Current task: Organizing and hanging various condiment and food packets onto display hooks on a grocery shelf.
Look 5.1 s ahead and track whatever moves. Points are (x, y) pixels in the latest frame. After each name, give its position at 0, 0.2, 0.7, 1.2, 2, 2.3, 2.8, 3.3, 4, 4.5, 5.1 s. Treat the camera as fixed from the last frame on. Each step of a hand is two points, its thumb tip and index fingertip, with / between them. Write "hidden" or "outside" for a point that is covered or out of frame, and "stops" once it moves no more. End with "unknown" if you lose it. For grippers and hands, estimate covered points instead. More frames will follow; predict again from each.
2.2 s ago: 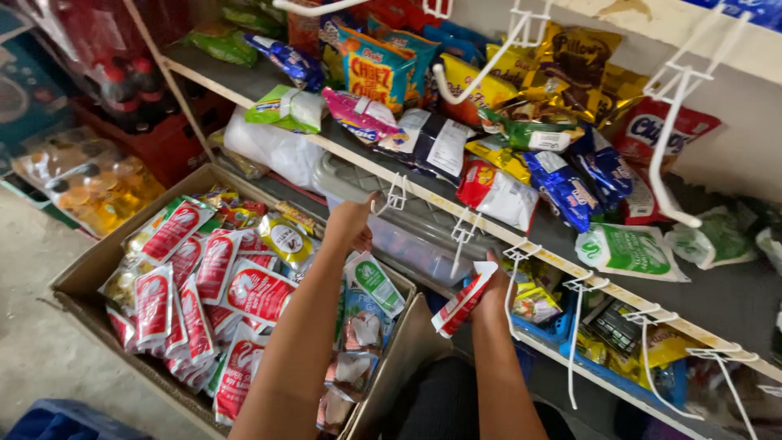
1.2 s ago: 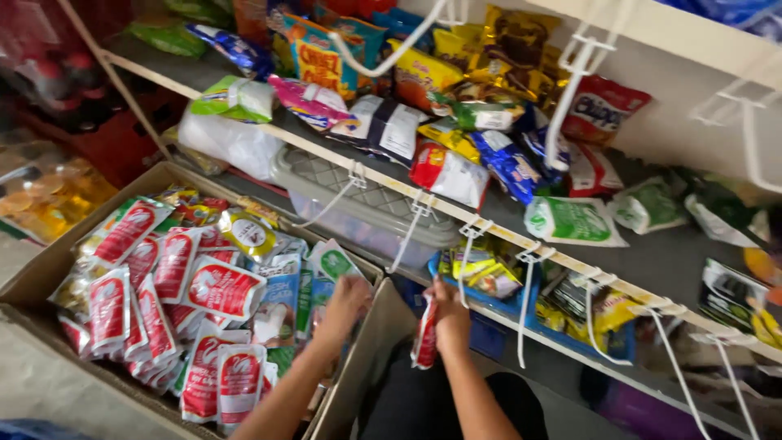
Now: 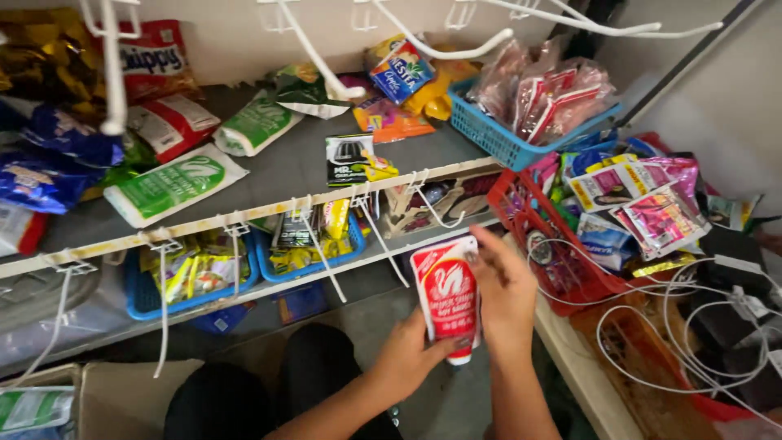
red soy sauce pouch: (447, 297) (460, 273) (458, 264) (451, 266) (411, 219) (407, 216) stops
left hand: (457, 339)/(449, 309) (469, 312)/(459, 287) (468, 300)/(461, 281) (462, 297)/(454, 275) (422, 241)/(413, 225) (411, 240)/(405, 230) (366, 325)/(370, 319) outside/(70, 439) outside outside outside
right hand: (473, 257)/(473, 229) (480, 234)/(478, 210) (470, 224)/(468, 205) (463, 228)/(459, 213) (423, 189)/(424, 190) (421, 193)/(422, 195) (432, 248)/(433, 243) (231, 355)/(230, 358) outside outside outside

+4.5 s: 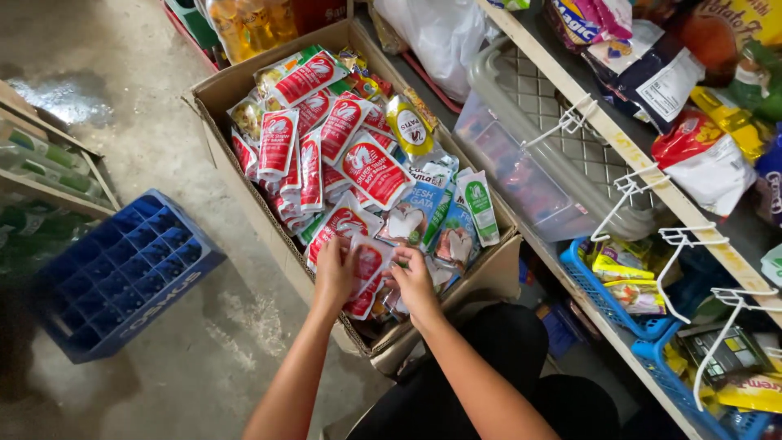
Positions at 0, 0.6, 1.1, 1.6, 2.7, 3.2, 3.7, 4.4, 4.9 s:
red soy sauce pouch: (364, 268) (384, 298) (477, 284) (572, 351) outside outside outside outside outside
left hand: (359, 250)/(348, 247) (383, 252)/(395, 248) (449, 305)/(469, 295) (534, 388)/(547, 358) outside outside outside outside outside
right hand: (393, 266)/(394, 249) (395, 264)/(391, 252) (511, 253)/(509, 250) (647, 336)/(633, 333) outside outside outside outside outside

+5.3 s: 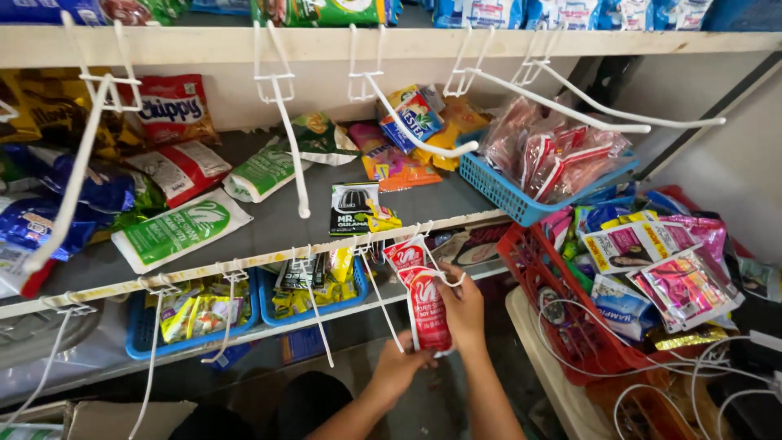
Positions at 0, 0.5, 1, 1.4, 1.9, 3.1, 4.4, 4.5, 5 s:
red soy sauce pouch: (428, 310) (421, 277) (414, 267) (411, 264) (420, 256) stops
left hand: (432, 350)/(435, 343) (424, 311)/(420, 296) (417, 288)/(409, 286) (413, 288)/(414, 281) (339, 349)/(335, 328) outside outside outside outside
right hand: (437, 281)/(438, 265) (428, 250)/(429, 246) (433, 244)/(430, 242) (429, 245)/(432, 245) (377, 314)/(380, 311) outside outside outside outside/(113, 429)

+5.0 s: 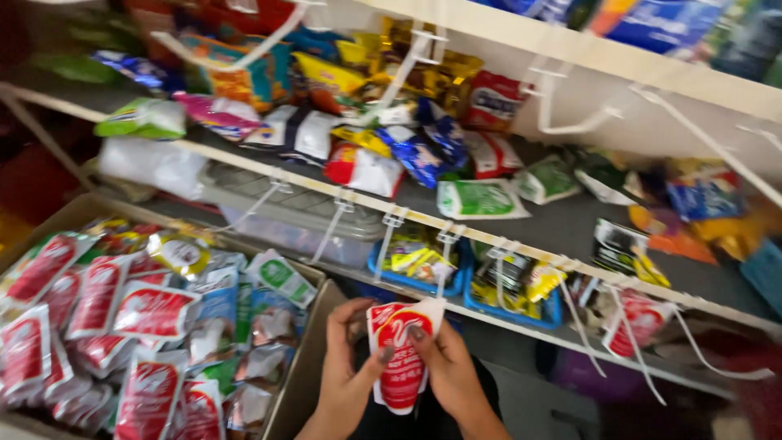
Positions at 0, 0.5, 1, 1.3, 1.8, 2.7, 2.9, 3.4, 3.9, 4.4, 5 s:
red soy sauce pouch: (402, 354) (596, 384) (731, 420) (726, 409) (726, 404) (712, 408) (693, 410) (665, 357) (652, 330) stops
left hand: (386, 350)/(367, 304) outside/(585, 405) outside outside outside/(732, 437) outside outside (658, 396)/(656, 376) (642, 371)/(632, 345) (504, 365)/(514, 356) (153, 374)/(150, 359)
right hand: (414, 331)/(405, 316) (669, 368)/(655, 346) outside outside outside (761, 392)/(770, 374) (732, 389)/(742, 371) (692, 352)/(715, 324) (665, 348)/(688, 327) (553, 369)/(551, 361) (287, 361)/(276, 345)

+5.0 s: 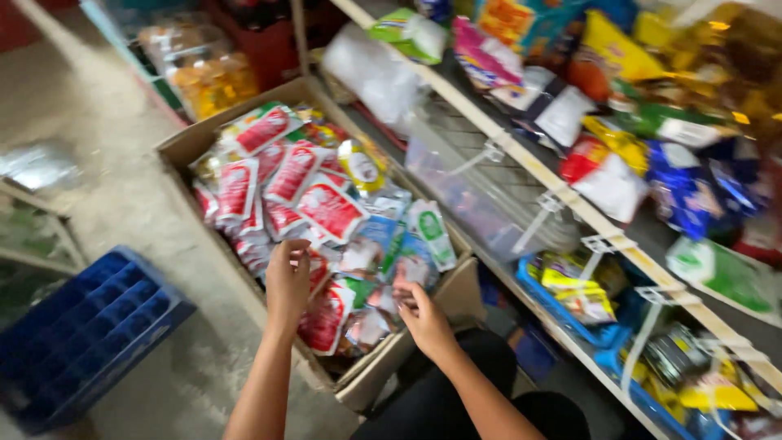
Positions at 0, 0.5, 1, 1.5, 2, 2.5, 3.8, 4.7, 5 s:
red soy sauce pouch: (325, 318) (325, 318) (325, 319) (394, 299) (507, 375) outside outside outside outside
left hand: (303, 257)/(305, 243) (275, 237)/(262, 232) (322, 277)/(326, 261) (391, 310)/(397, 294) (510, 433)/(522, 392) outside outside outside outside
right hand: (400, 305)/(397, 286) (325, 286)/(327, 262) (339, 296)/(330, 280) (435, 253)/(431, 244) (578, 382)/(582, 377) outside outside outside outside

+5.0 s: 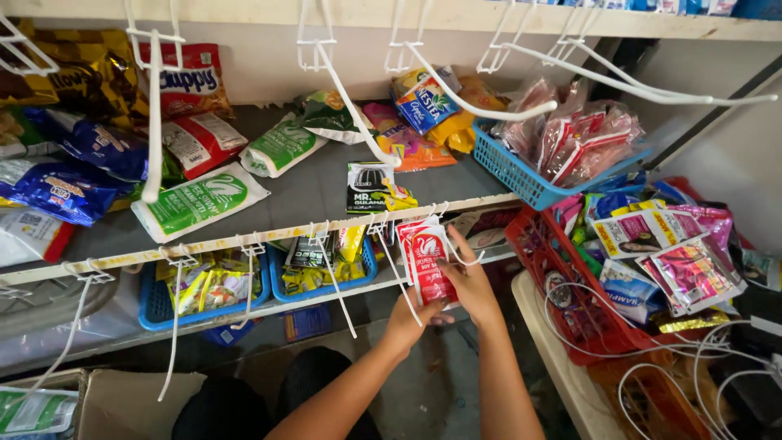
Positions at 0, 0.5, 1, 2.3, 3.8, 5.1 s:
red soy sauce pouch: (431, 265) (423, 258) (424, 255) hidden hidden (406, 273)
red soy sauce pouch: outside outside outside outside outside (388, 379)
left hand: (441, 301)/(442, 288) (434, 295)/(417, 275) (430, 295)/(417, 273) outside outside (402, 438)/(389, 396)
right hand: (439, 266)/(448, 228) (439, 261)/(447, 227) (437, 257)/(443, 221) outside outside (412, 342)/(411, 327)

